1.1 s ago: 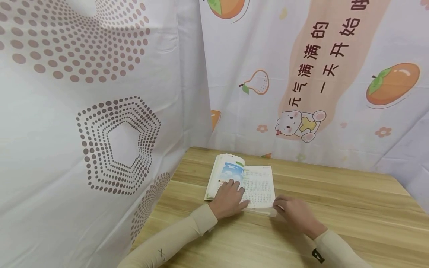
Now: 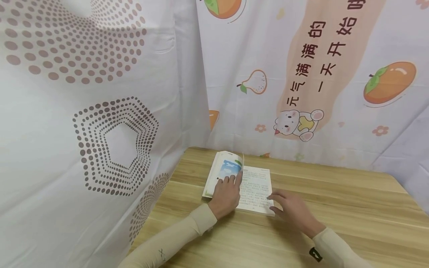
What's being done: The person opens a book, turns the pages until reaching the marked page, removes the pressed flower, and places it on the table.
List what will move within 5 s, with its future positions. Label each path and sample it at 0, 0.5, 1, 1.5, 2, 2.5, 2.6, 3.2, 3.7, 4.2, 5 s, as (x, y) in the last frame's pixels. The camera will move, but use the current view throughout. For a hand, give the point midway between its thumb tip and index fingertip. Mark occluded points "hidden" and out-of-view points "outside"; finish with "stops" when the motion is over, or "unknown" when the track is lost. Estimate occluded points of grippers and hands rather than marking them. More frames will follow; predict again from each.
left hand: (238, 182) (237, 180) (235, 196) (242, 203) (241, 203) (238, 194) (239, 189) (234, 186) (235, 195) (244, 204) (243, 186)
right hand: (269, 206) (270, 214) (272, 211) (271, 209) (267, 201) (264, 196) (267, 199) (273, 216) (271, 211) (271, 206) (268, 195)

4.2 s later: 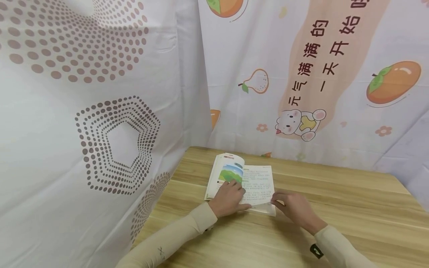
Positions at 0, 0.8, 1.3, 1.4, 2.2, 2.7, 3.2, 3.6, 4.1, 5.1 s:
left hand: (245, 203) (244, 186) (237, 185) (236, 188) (235, 194) (236, 195) (244, 204) (240, 195) (239, 183) (234, 192)
right hand: (272, 206) (269, 195) (274, 215) (274, 216) (273, 210) (275, 210) (273, 205) (266, 192) (272, 203) (274, 210)

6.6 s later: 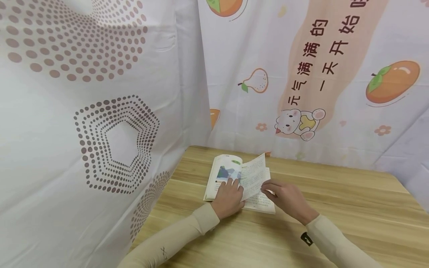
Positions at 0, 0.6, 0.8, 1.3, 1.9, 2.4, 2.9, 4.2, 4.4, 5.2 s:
left hand: (240, 198) (238, 184) (238, 178) (237, 184) (233, 191) (236, 192) (242, 202) (236, 184) (234, 184) (235, 191)
right hand: (262, 193) (268, 197) (270, 204) (273, 214) (274, 210) (274, 207) (270, 199) (272, 210) (272, 213) (272, 209)

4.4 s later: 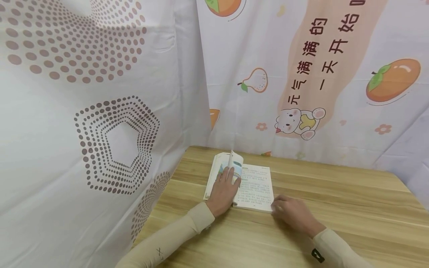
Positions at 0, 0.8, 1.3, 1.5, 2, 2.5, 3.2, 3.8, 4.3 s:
left hand: (235, 184) (236, 191) (243, 200) (243, 198) (240, 188) (240, 179) (236, 188) stops
right hand: (272, 213) (273, 208) (272, 203) (270, 200) (262, 191) (268, 194) (260, 194) (257, 193) (255, 193)

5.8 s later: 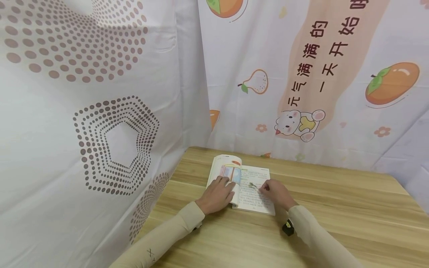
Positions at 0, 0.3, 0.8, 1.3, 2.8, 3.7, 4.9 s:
pressed flower: (254, 186) (256, 185) (259, 185) (267, 183) (289, 193) stops
left hand: (233, 190) (233, 190) (233, 190) (233, 190) (233, 190) (232, 190) (231, 180)
right hand: (261, 193) (263, 193) (267, 193) (275, 192) (299, 201) (298, 202) (271, 212)

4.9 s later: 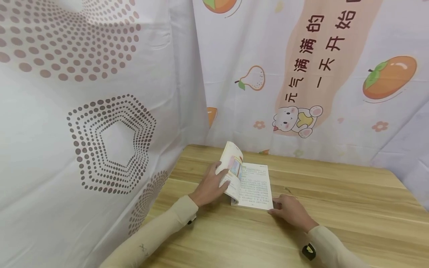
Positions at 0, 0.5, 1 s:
purple paperback book: (243, 179) (252, 180) (253, 185)
left hand: (229, 177) (254, 184) (254, 207)

